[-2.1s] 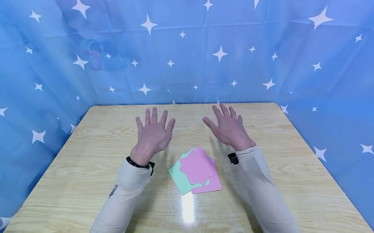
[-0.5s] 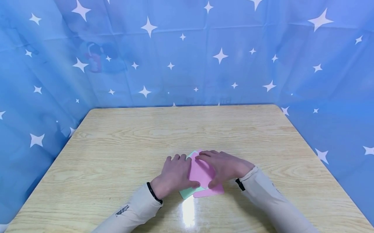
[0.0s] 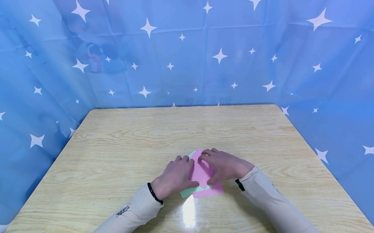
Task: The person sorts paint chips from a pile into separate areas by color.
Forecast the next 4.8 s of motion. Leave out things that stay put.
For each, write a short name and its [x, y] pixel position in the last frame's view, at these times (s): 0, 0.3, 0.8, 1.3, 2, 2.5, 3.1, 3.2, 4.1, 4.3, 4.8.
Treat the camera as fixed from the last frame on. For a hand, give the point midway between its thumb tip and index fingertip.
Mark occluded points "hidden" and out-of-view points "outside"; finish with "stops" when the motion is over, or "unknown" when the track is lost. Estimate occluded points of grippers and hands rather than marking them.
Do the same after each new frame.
pink paint chip: [200, 170] [200, 169] [198, 166] [188, 155] [154, 149] [142, 160] [142, 165] [142, 165] [145, 165] stops
left hand: [199, 176] [200, 178] [196, 174] [186, 161] [154, 154] [144, 164] [143, 171] [143, 171] [166, 153] [173, 150] [187, 154]
right hand: [208, 173] [208, 172] [205, 170] [197, 160] [164, 153] [153, 163] [154, 169] [154, 169] [173, 149] [186, 147] [201, 152]

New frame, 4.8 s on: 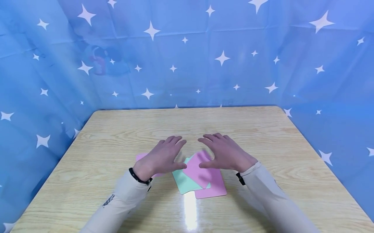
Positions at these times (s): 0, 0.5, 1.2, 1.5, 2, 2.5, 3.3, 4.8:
pink paint chip: [200, 170] [200, 170] [202, 168] [202, 169] [203, 166] [201, 159] [174, 152] [146, 167]
left hand: [190, 154] [196, 167] [206, 173] [207, 172] [207, 171] [203, 164] [178, 159] [151, 171]
right hand: [204, 153] [206, 161] [206, 172] [206, 172] [207, 168] [209, 164] [184, 157] [155, 171]

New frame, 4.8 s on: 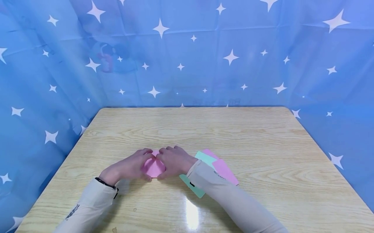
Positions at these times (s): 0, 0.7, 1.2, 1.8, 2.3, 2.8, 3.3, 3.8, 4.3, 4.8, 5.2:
mint green paint chip: [199, 179] [199, 179] [199, 179] [202, 178] [203, 179] [203, 177] [200, 174] [200, 158] [216, 148] [245, 145] [261, 154]
left hand: [158, 170] [164, 165] [189, 160] [208, 174] [209, 180] [206, 179] [201, 179] [201, 163] [216, 151] [243, 149] [258, 160]
right hand: [162, 170] [177, 160] [204, 156] [209, 173] [209, 176] [208, 176] [208, 179] [209, 163] [224, 153] [251, 150] [265, 158]

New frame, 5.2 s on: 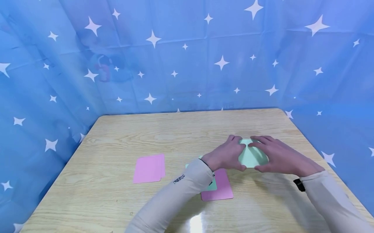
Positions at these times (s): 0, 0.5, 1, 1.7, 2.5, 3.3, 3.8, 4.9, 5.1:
mint green paint chip: [252, 153] [258, 163] [259, 163] [255, 165] stops
mint green paint chip: [201, 177] [201, 177] [201, 177] [201, 177] [201, 177] [201, 177] [200, 176] [204, 161] [210, 157]
left hand: [249, 160] [254, 171] [255, 172] [238, 156] [199, 163] [200, 178] [202, 179] [204, 163] [210, 160]
right hand: [256, 158] [261, 168] [261, 169] [249, 157] [220, 156] [210, 174] [208, 177] [211, 165] [217, 162]

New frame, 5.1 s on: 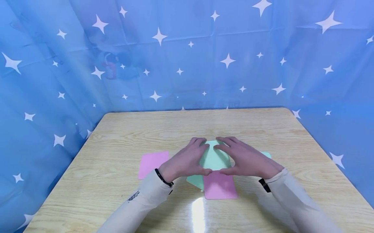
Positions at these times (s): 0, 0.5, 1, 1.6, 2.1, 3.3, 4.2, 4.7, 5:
mint green paint chip: [215, 156] [239, 152] [260, 153] [265, 163] [264, 165] [260, 166] stops
left hand: [215, 159] [239, 156] [259, 160] [261, 171] [262, 174] [218, 158] [218, 189] [214, 193] [211, 191]
right hand: [221, 161] [245, 158] [265, 158] [267, 169] [265, 170] [241, 162] [227, 186] [227, 189] [225, 184]

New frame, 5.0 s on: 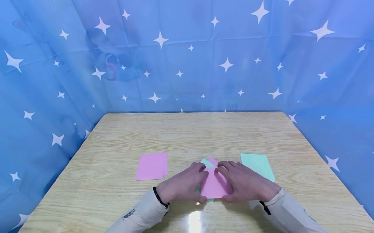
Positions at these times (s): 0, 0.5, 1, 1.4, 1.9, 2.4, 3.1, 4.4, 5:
pink paint chip: [215, 183] [205, 165] [176, 158] [156, 158] [150, 164] [150, 166] stops
left hand: [209, 191] [201, 172] [176, 163] [158, 165] [149, 170] [151, 171] [172, 164] [204, 184] [204, 184]
right hand: [223, 185] [213, 170] [186, 162] [168, 161] [160, 168] [159, 170] [184, 161] [209, 186] [210, 186]

